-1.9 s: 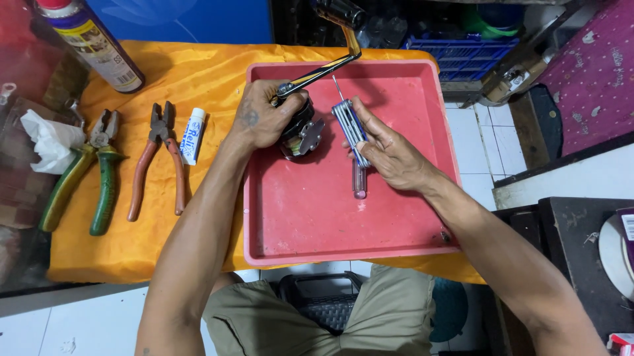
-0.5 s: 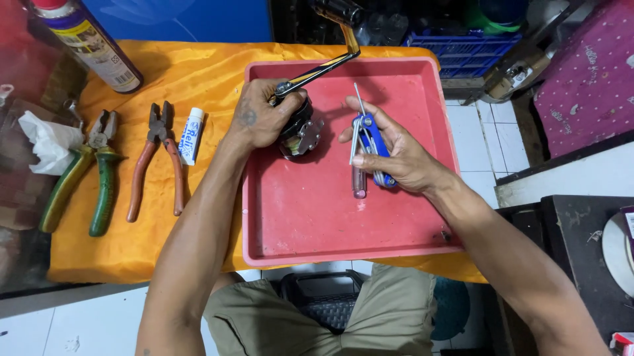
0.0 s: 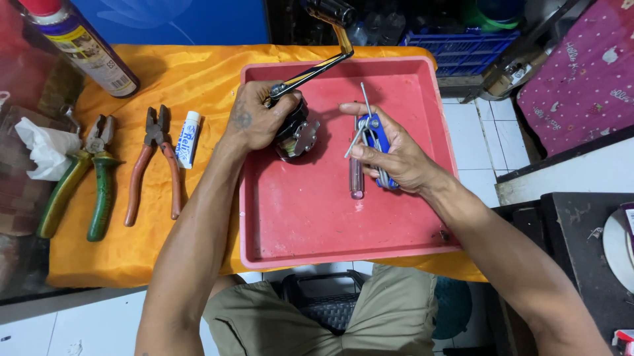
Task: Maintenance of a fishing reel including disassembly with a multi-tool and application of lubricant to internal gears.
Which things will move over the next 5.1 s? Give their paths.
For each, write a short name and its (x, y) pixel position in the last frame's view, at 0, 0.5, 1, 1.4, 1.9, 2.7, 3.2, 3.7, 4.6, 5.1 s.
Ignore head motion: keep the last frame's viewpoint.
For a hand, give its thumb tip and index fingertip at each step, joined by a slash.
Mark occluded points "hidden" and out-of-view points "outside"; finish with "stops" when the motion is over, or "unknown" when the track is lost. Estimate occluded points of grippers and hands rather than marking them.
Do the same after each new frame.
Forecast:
blue folding hex key multi-tool: (378, 151) (387, 157) (392, 160) (394, 158) (392, 159) (391, 157) (392, 160) (375, 161) (353, 160) (350, 155)
right hand: (352, 150)/(346, 107) (406, 102)/(349, 141) (383, 116)/(370, 155) (378, 140)/(377, 152) (370, 147)/(373, 155) (370, 148)/(366, 141) (383, 127)/(365, 135) (351, 150)/(342, 131) (332, 167)/(308, 145) (332, 160)/(309, 143)

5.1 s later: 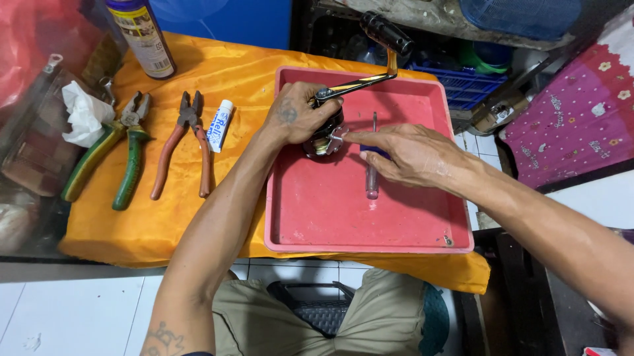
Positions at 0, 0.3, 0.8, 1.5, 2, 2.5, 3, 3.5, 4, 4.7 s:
blue folding hex key multi-tool: (380, 152) (366, 143) (377, 149) (401, 153) (400, 144) (389, 149) (382, 150) (381, 154) (382, 146) (387, 145)
right hand: (364, 155)/(342, 139) (382, 154)/(348, 136) (363, 160)/(342, 147) (385, 135)/(366, 117) (400, 119)/(376, 114) (389, 139)/(371, 118) (389, 155)/(372, 116) (389, 161)/(383, 106) (391, 150)/(384, 105) (395, 134)/(377, 113)

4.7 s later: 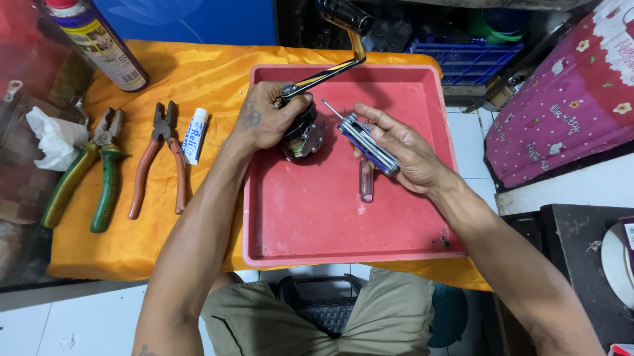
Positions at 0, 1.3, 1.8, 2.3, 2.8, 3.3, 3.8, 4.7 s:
blue folding hex key multi-tool: (369, 145) (384, 159) (387, 160) (385, 162) (387, 168) (385, 169) (392, 167) (396, 161)
right hand: (374, 133)/(357, 110) (367, 140)/(357, 127) (370, 144)/(364, 132) (369, 150)/(360, 134) (367, 156)/(360, 146) (363, 172)/(358, 141) (360, 157)/(366, 145) (380, 144)/(364, 141)

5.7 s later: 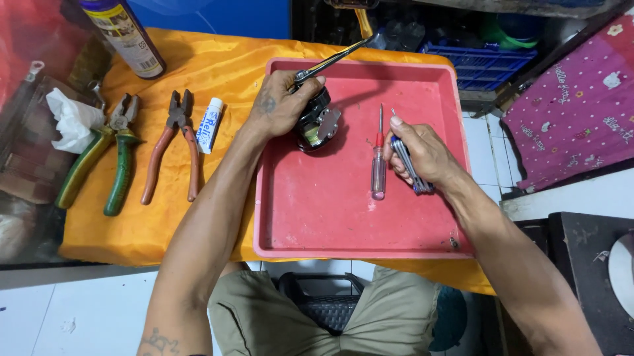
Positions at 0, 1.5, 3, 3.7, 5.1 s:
blue folding hex key multi-tool: (409, 165) (378, 158) (364, 153) (360, 140) (362, 136)
right hand: (392, 119)/(384, 156) (352, 168)/(338, 148) (354, 156)/(344, 149) (357, 163)/(345, 151) (351, 150)/(334, 138)

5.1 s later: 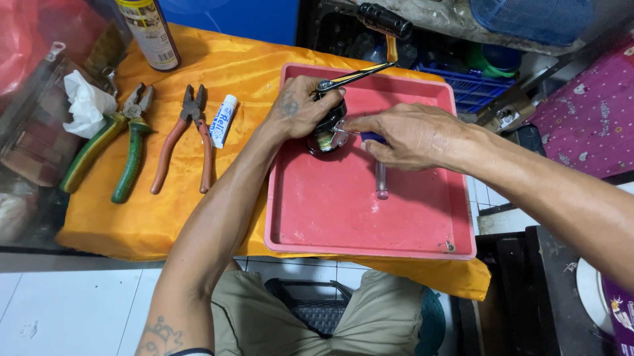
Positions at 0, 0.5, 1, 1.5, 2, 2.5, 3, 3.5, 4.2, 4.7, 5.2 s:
blue folding hex key multi-tool: (378, 138) (381, 139) (366, 134) (384, 144) (383, 146) (385, 143) (381, 148) (377, 150) (385, 130) (384, 131) (381, 142)
right hand: (369, 149)/(350, 139) (364, 148)/(345, 137) (376, 146)/(349, 130) (373, 149)/(361, 138) (372, 152)/(361, 144) (376, 149)/(363, 143) (376, 152)/(364, 143) (374, 155)/(364, 146) (375, 137)/(357, 125) (375, 138)/(357, 127) (363, 149)/(353, 140)

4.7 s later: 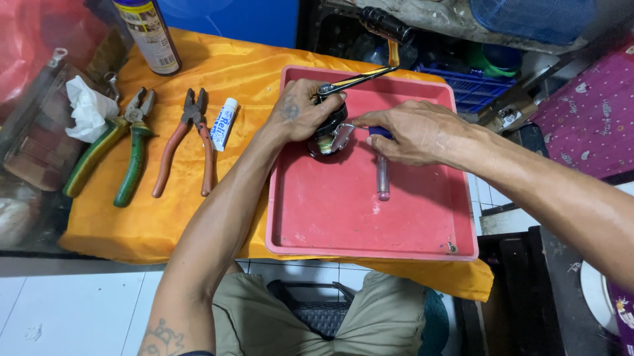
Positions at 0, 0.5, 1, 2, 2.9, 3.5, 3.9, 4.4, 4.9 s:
blue folding hex key multi-tool: (383, 133) (381, 144) (381, 146) (378, 136) (371, 132) (396, 158) (392, 169) (386, 170) (378, 167)
right hand: (374, 141)/(357, 130) (363, 152)/(353, 142) (363, 153)/(354, 146) (369, 147)/(354, 133) (387, 142)/(358, 125) (356, 150)/(343, 134) (357, 150)/(350, 142) (351, 154)/(346, 147) (358, 161)/(358, 152)

